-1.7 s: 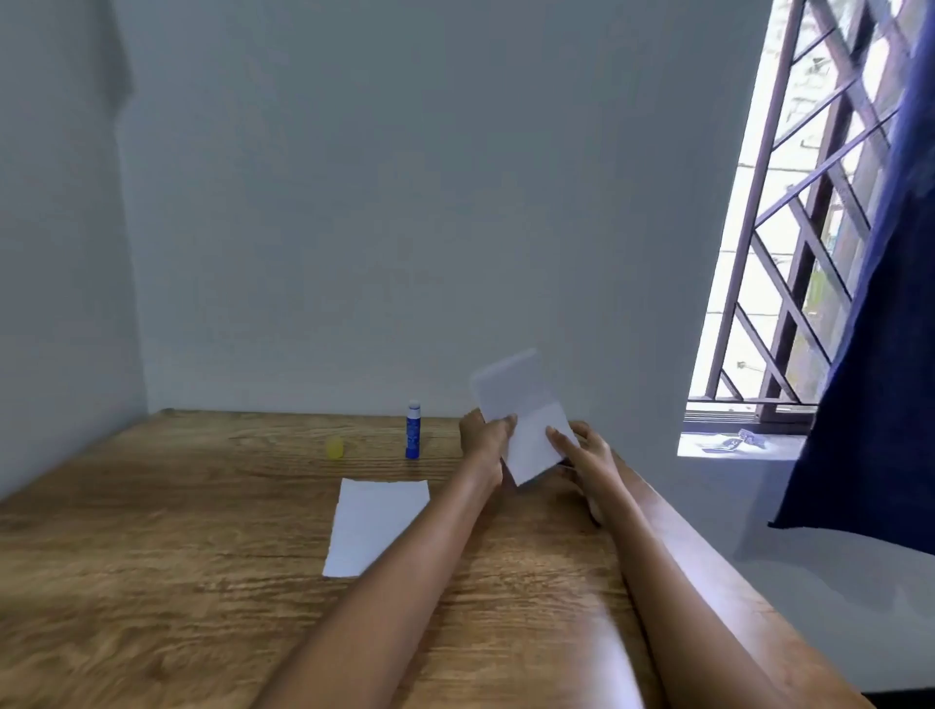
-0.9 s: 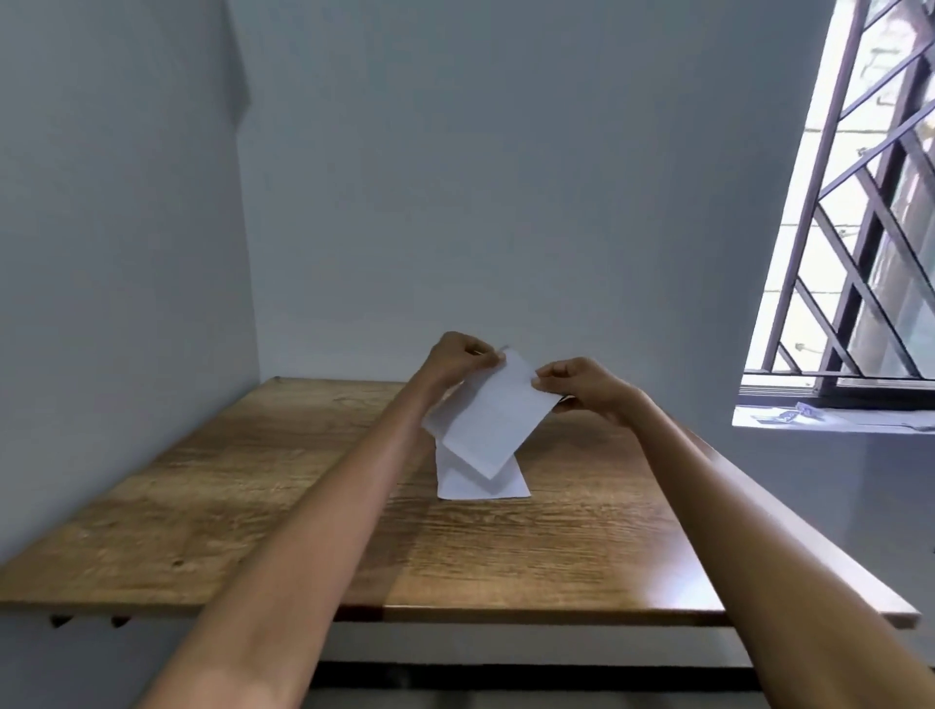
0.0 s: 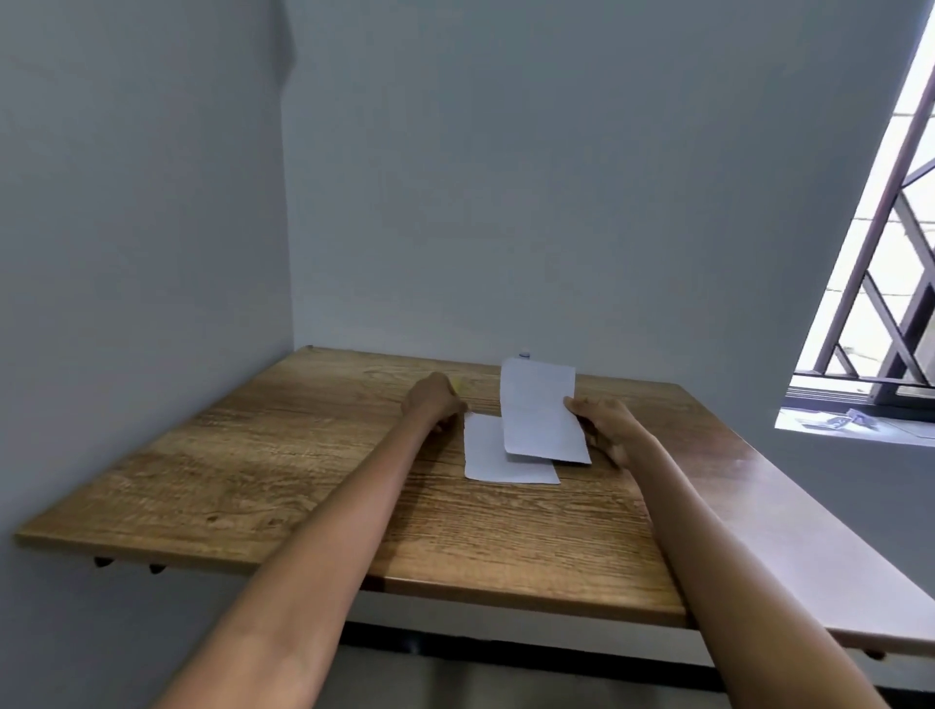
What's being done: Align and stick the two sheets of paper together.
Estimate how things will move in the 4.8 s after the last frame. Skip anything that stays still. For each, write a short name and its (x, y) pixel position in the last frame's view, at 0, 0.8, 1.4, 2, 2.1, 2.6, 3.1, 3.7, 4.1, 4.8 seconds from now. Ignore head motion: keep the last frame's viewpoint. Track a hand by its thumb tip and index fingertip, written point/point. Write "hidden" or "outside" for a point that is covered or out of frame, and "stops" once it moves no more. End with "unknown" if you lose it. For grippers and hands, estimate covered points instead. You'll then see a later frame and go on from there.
white paper sheet: (539, 411) (521, 394) (501, 407) (499, 409) (499, 409) (500, 414) (497, 404) stops
white paper sheet: (497, 452) (481, 417) (495, 427) (500, 425) (500, 425) hidden hidden hidden hidden hidden
left hand: (467, 407)/(456, 412) (454, 378)/(450, 383) (450, 379)/(448, 382) (452, 378)/(450, 380) (451, 378)/(450, 379) (455, 376)/(454, 380) stops
right hand: (564, 402)/(561, 412) (543, 385)/(544, 395) (518, 391)/(522, 401) (517, 394)/(525, 403) (516, 395)/(528, 404) (518, 397)/(529, 403) (519, 386)/(527, 401) (520, 389)/(525, 397) (519, 389)/(525, 397) (513, 392)/(522, 395)

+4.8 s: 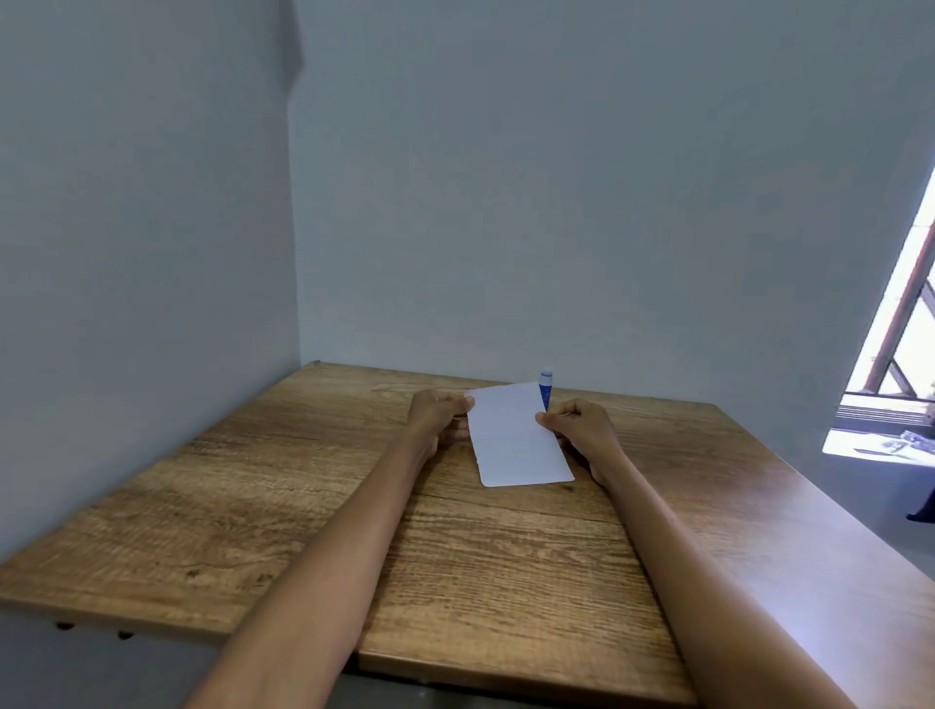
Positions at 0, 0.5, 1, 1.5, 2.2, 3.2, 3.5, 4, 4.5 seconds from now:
white paper sheet: (516, 434) (523, 458) (512, 458) (524, 453) (484, 430) (474, 435) (458, 423) (499, 427) (503, 438)
left hand: (472, 404)/(474, 406) (501, 408)/(496, 415) (498, 398)/(502, 406) (492, 412)/(494, 410) (449, 382)/(450, 379) (486, 381)/(490, 385) (441, 368)/(445, 368) (461, 376)/(464, 380) (479, 374)/(476, 393)
right hand: (536, 416)/(545, 419) (532, 388)/(529, 394) (507, 399)/(506, 407) (534, 405)/(544, 423) (515, 422)/(525, 440) (506, 412)/(512, 424) (511, 415)/(516, 426) (541, 384)/(525, 411) (537, 380)/(528, 419)

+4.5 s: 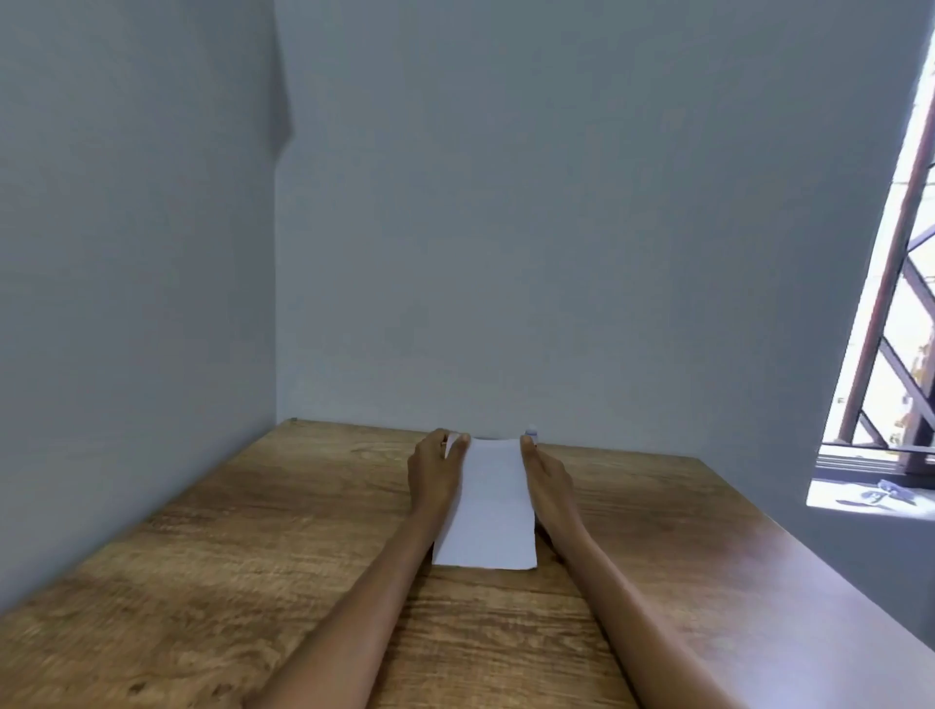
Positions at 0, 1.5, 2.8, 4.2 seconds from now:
white paper sheet: (489, 501) (472, 439) (497, 500) (661, 490)
left hand: (463, 434)/(461, 454) (437, 420)/(435, 442) (452, 426)/(453, 467) (630, 498)/(626, 487)
right hand: (522, 439)/(514, 480) (504, 445)/(519, 486) (527, 436)/(530, 480) (699, 472)/(702, 495)

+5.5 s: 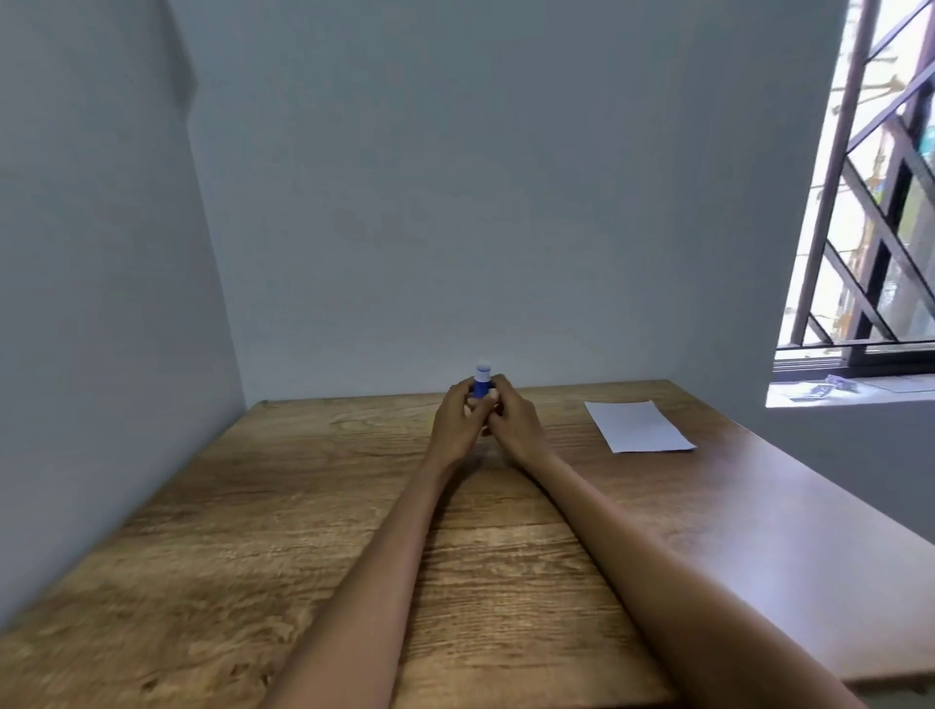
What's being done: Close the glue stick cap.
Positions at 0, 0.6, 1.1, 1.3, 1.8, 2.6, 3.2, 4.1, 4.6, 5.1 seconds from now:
blue glue stick: (482, 387) (455, 387) (456, 390) (455, 387) (455, 388) (456, 396) (451, 398) (455, 395) (457, 393) (472, 398)
left hand: (494, 392)/(491, 385) (463, 377)/(481, 390) (466, 379)/(481, 382) (463, 377)/(481, 386) (464, 378)/(482, 389) (466, 386)/(482, 395) (460, 386)/(479, 396) (471, 388)/(482, 390) (474, 386)/(481, 376) (487, 392)/(492, 382)
right hand: (477, 403)/(476, 392) (455, 417)/(455, 421) (448, 413)/(459, 412) (451, 414)/(443, 411) (451, 414)/(443, 423) (447, 422)/(462, 425) (445, 421)/(451, 427) (454, 422)/(448, 434) (453, 409)/(449, 402) (460, 413)/(466, 401)

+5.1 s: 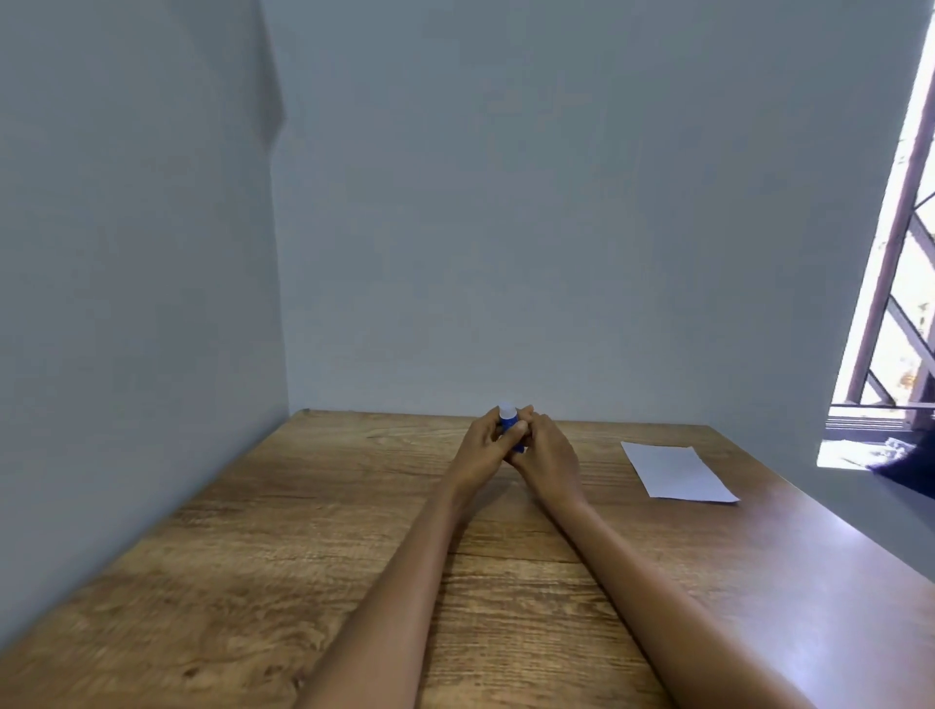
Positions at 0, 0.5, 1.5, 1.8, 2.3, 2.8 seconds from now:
blue glue stick: (510, 425) (497, 418) (468, 428) (469, 432) (471, 429) (492, 430)
yellow glue cap: hidden hidden (501, 396) (476, 410) (482, 406) (486, 400)
left hand: (525, 421)/(530, 411) (512, 411)/(518, 406) (485, 426)/(484, 429) (483, 432)/(481, 432) (485, 422)/(483, 415) (488, 411)/(508, 414)
right hand: (496, 440)/(502, 428) (482, 442)/(504, 448) (499, 395)/(499, 383) (472, 410)/(473, 401) (469, 406)/(482, 402) (485, 431)/(482, 424)

